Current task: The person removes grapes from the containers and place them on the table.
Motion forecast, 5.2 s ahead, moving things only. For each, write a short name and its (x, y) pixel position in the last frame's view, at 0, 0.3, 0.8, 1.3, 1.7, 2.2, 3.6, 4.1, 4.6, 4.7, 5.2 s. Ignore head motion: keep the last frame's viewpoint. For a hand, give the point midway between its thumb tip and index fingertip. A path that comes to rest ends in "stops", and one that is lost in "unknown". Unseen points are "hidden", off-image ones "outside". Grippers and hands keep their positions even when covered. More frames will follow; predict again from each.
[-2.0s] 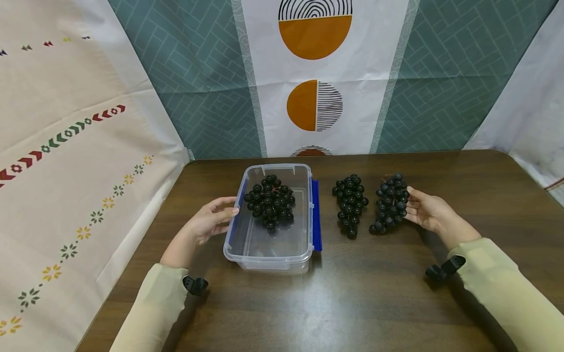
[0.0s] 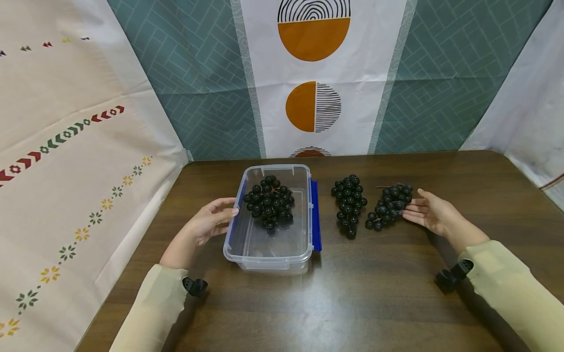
right hand: (415, 194) (416, 194) (415, 196) (415, 194) (410, 192) (406, 188) (381, 170) (365, 169) (348, 169) (345, 169) (327, 172)

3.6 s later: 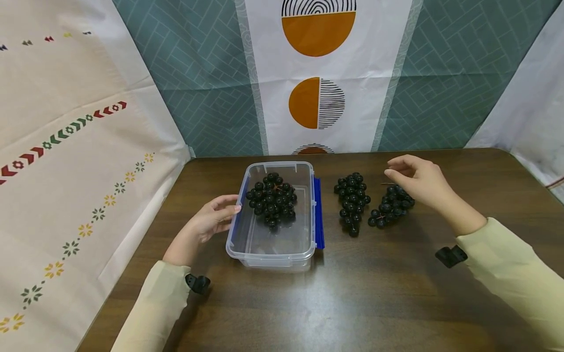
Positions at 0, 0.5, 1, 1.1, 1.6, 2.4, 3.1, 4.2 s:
right hand: (386, 167) (369, 167) (352, 166) (349, 166) (330, 169) (306, 180) (290, 182) (278, 183)

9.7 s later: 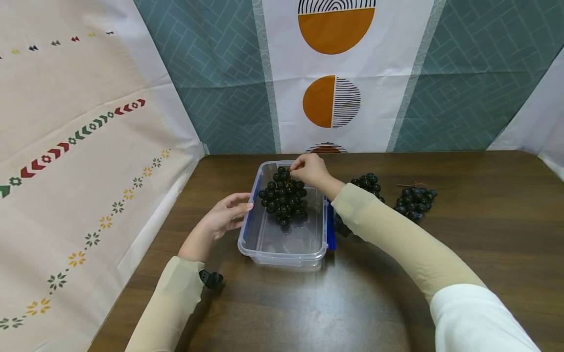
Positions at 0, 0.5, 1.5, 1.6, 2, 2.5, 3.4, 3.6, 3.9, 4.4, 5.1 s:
large glossy dark grape bunch: (283, 196) (285, 195) (291, 195) (291, 195) (291, 195) (292, 195) (292, 189) (290, 189) (290, 187) (294, 183) (305, 178)
right hand: (288, 172) (289, 170) (291, 167) (292, 167) (292, 168) (292, 168) (296, 162) (295, 162) (295, 159) (301, 154) (314, 147)

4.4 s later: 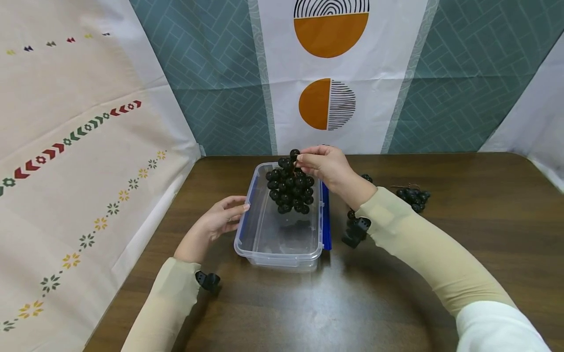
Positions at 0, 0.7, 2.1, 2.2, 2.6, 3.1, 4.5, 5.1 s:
large glossy dark grape bunch: (290, 184) (300, 179) (323, 170) (326, 169) (342, 172) (364, 178) (419, 211) (449, 227)
right hand: (296, 155) (310, 148) (338, 135) (341, 134) (357, 135) (383, 140) (447, 181) (475, 198)

